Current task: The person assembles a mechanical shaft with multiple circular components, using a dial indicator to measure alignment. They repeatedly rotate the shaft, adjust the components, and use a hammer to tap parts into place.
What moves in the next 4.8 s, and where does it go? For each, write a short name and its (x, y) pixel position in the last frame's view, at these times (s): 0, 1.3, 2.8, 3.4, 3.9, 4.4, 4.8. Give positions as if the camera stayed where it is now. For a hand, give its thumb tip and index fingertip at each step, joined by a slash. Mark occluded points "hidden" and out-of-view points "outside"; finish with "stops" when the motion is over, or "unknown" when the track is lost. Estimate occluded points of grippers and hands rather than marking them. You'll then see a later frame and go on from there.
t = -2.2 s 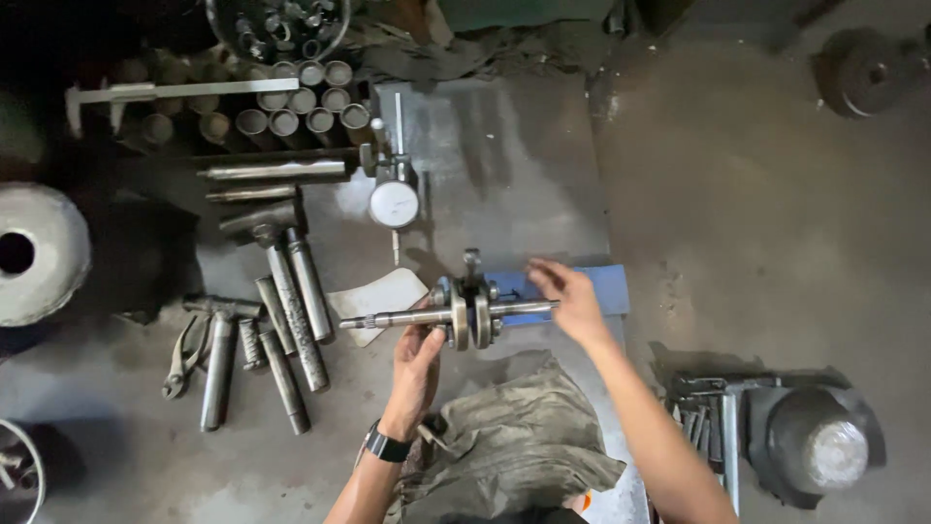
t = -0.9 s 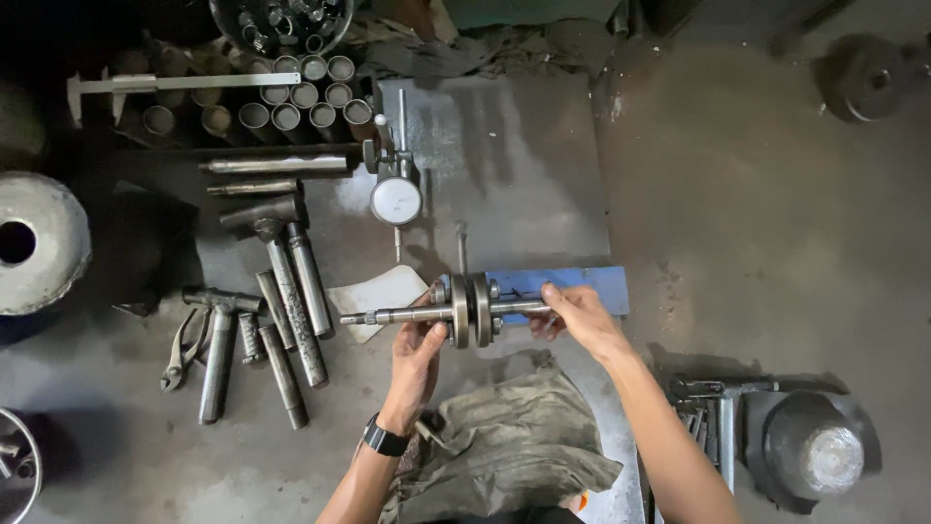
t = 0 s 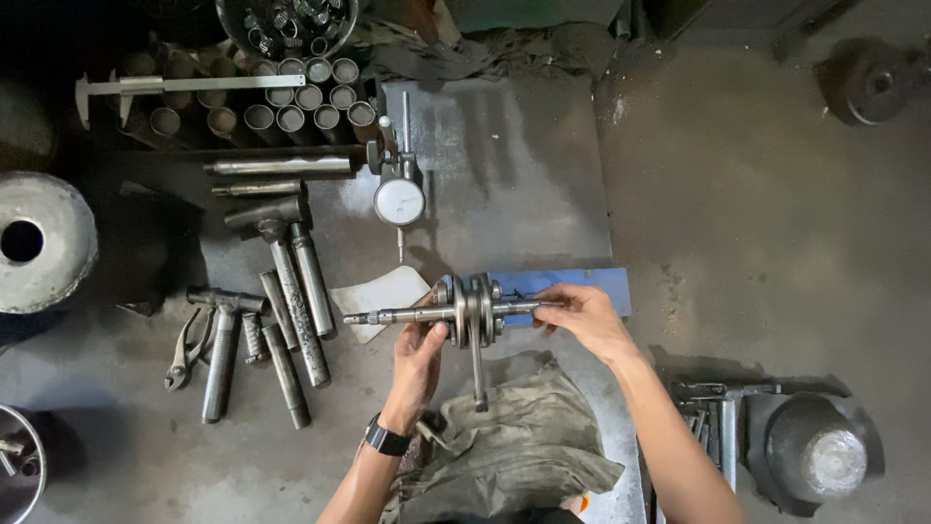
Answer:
steel crankshaft with connecting rod: (471, 311) (468, 311) (478, 315) (482, 315) (494, 313) (485, 312) (492, 319)
dial indicator on magnetic stand: (399, 201) (399, 201) (399, 201) (399, 201) (399, 201) (399, 201) (425, 214)
left hand: (444, 328)/(437, 292) (413, 317)/(424, 297) (421, 323)/(432, 309) (434, 333)/(428, 297) (391, 341)/(395, 324) (365, 309)/(379, 296) (397, 204)/(417, 205)
right hand: (541, 306)/(534, 305) (518, 307)/(525, 292) (556, 296)/(549, 322) (554, 309)/(541, 295) (588, 275)/(576, 280) (585, 279)/(584, 275) (565, 284)/(563, 275)

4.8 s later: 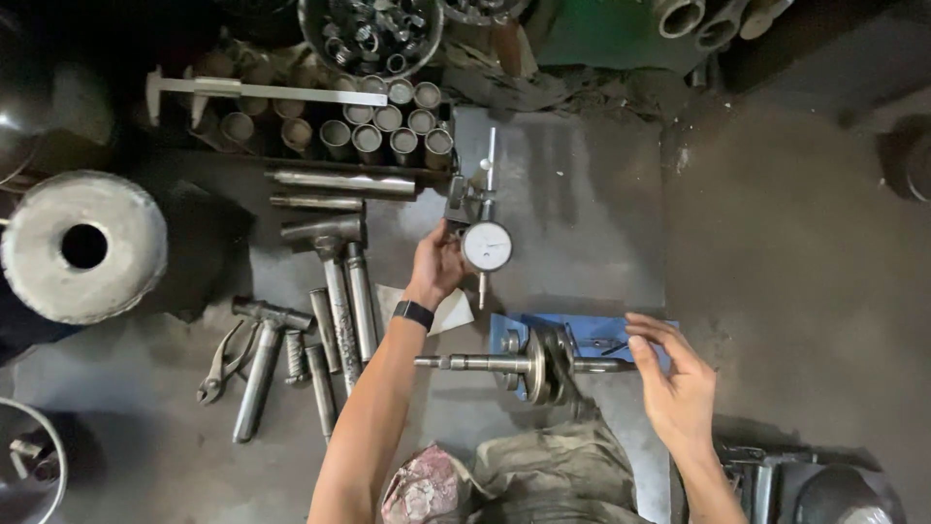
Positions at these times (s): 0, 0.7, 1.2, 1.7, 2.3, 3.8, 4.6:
dial indicator on magnetic stand: (486, 246) (482, 246) (437, 280) (422, 283) (421, 280) (423, 282) (429, 292)
left hand: (445, 223)/(466, 227) (451, 242)/(447, 176) (422, 256)/(421, 200) (400, 262)/(398, 212) (397, 263)/(410, 265) (389, 258)/(423, 267) (413, 276)/(399, 247)
right hand: (637, 341)/(633, 329) (625, 337)/(621, 328) (625, 339)/(621, 327) (610, 337)/(609, 326) (619, 337)/(615, 327) (617, 336)/(606, 330) (606, 351)/(596, 348)

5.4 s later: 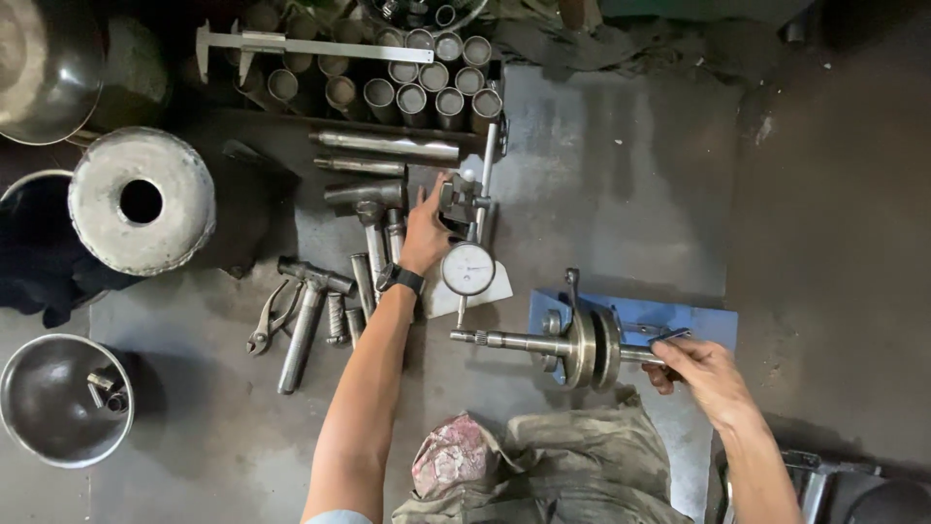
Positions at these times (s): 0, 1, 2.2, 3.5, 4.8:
left hand: (461, 223)/(451, 174) (466, 229)/(449, 177) (457, 224)/(451, 172) (523, 372)/(508, 318) (555, 380)/(530, 320)
right hand: (658, 347)/(653, 367) (670, 354)/(659, 335) (677, 342)/(657, 351) (652, 365)/(650, 343) (667, 334)/(644, 345)

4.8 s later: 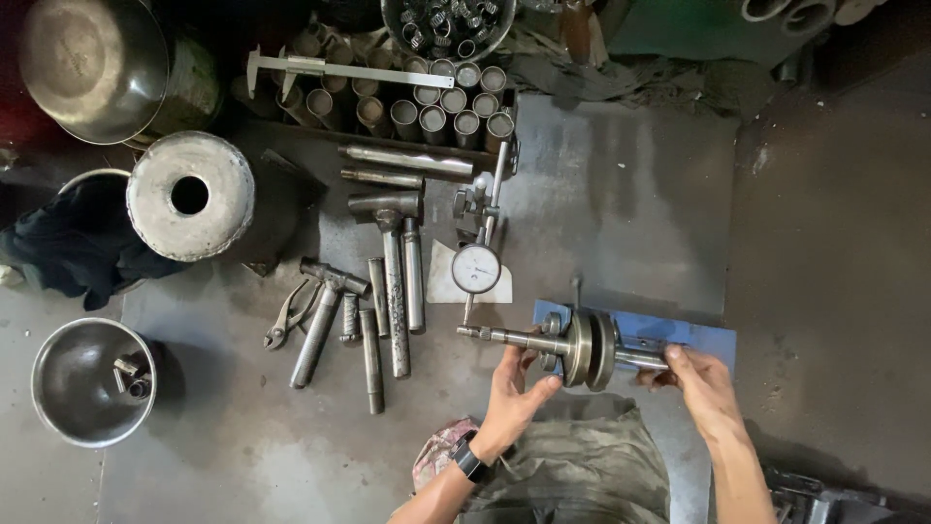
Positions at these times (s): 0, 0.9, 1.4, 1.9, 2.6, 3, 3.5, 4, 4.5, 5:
steel crankshaft with connecting rod: (586, 349) (565, 380) (592, 403) (650, 420) outside outside (759, 462) (589, 357) (575, 348) (576, 354)
left hand: (558, 382)/(537, 327) (508, 335)/(543, 321) (599, 355)/(619, 371) (740, 374)/(737, 394) (705, 448)/(706, 412) (601, 384)/(607, 364) (743, 456)/(739, 431) (537, 359)/(540, 341) (527, 349)/(528, 331) (516, 362)/(518, 340)
right hand: (669, 347)/(647, 359) (680, 426)/(667, 424) (738, 453)/(764, 401) (809, 430)/(740, 362) outside outside outside/(929, 445) (675, 388)/(679, 355) (639, 368)/(643, 344) (683, 366)/(666, 351)

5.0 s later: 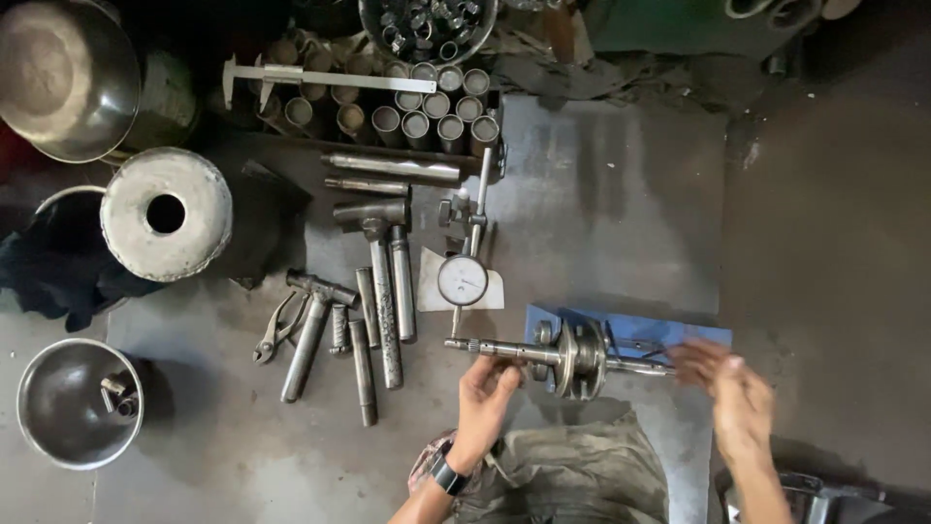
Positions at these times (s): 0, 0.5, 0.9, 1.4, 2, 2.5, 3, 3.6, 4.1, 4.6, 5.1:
olive-gray rag: (575, 472) (544, 504) (576, 475) stops
left hand: (517, 373)/(518, 351) (513, 488)/(515, 480) (508, 383)/(492, 340) (545, 372)/(525, 322) (543, 372)/(525, 323) (542, 372)/(524, 324) (543, 373)/(524, 323) (543, 373)/(523, 324) (542, 373)/(524, 324) (514, 361)/(517, 344) (527, 324)/(557, 326)
right hand: (683, 370)/(666, 356) (566, 467)/(579, 465) (685, 356)/(647, 369) (645, 356)/(637, 380) (650, 359)/(634, 360) (642, 375)/(635, 364) (657, 354)/(636, 359) (654, 354)/(636, 353) (644, 368)/(639, 366) (652, 385)/(655, 361) (625, 447)/(646, 398)

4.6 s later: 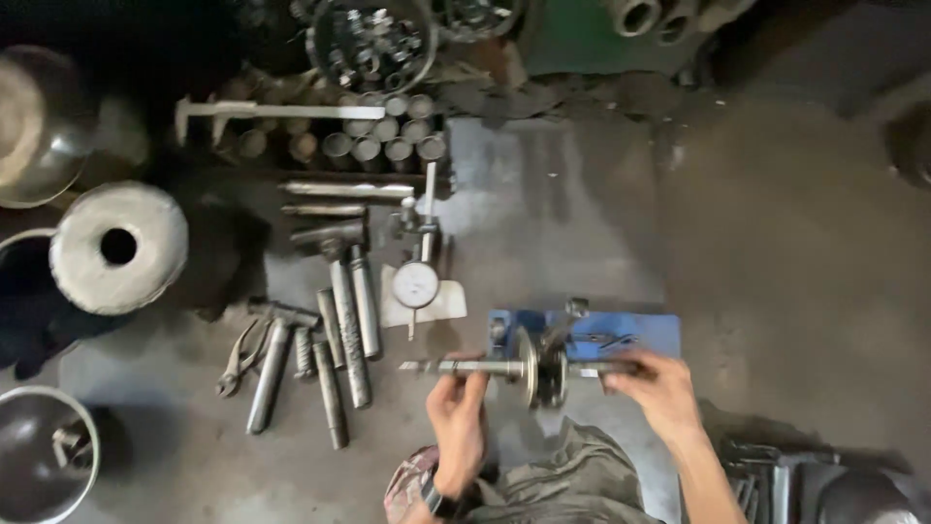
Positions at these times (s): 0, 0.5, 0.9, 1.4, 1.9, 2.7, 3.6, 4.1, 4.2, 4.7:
steel crankshaft with connecting rod: (543, 368) (554, 364) (561, 443) (629, 374) (863, 482) outside (543, 373) (528, 366) stops
left hand: (481, 370)/(483, 354) (478, 323)/(507, 324) (481, 343)/(528, 372) (601, 294)/(618, 311) (790, 395)/(774, 362) (741, 435)/(739, 415) (480, 382)/(483, 361) (472, 376)/(474, 357) (471, 375)/(474, 356) (506, 395)/(483, 350)
right hand: (613, 382)/(614, 360) (576, 427)/(587, 376) (577, 346)/(560, 362) (608, 417)/(656, 338) (874, 490)/(866, 489) outside (606, 395)/(609, 368) (579, 383)/(577, 360) (577, 383)/(576, 359) (608, 355)/(597, 378)

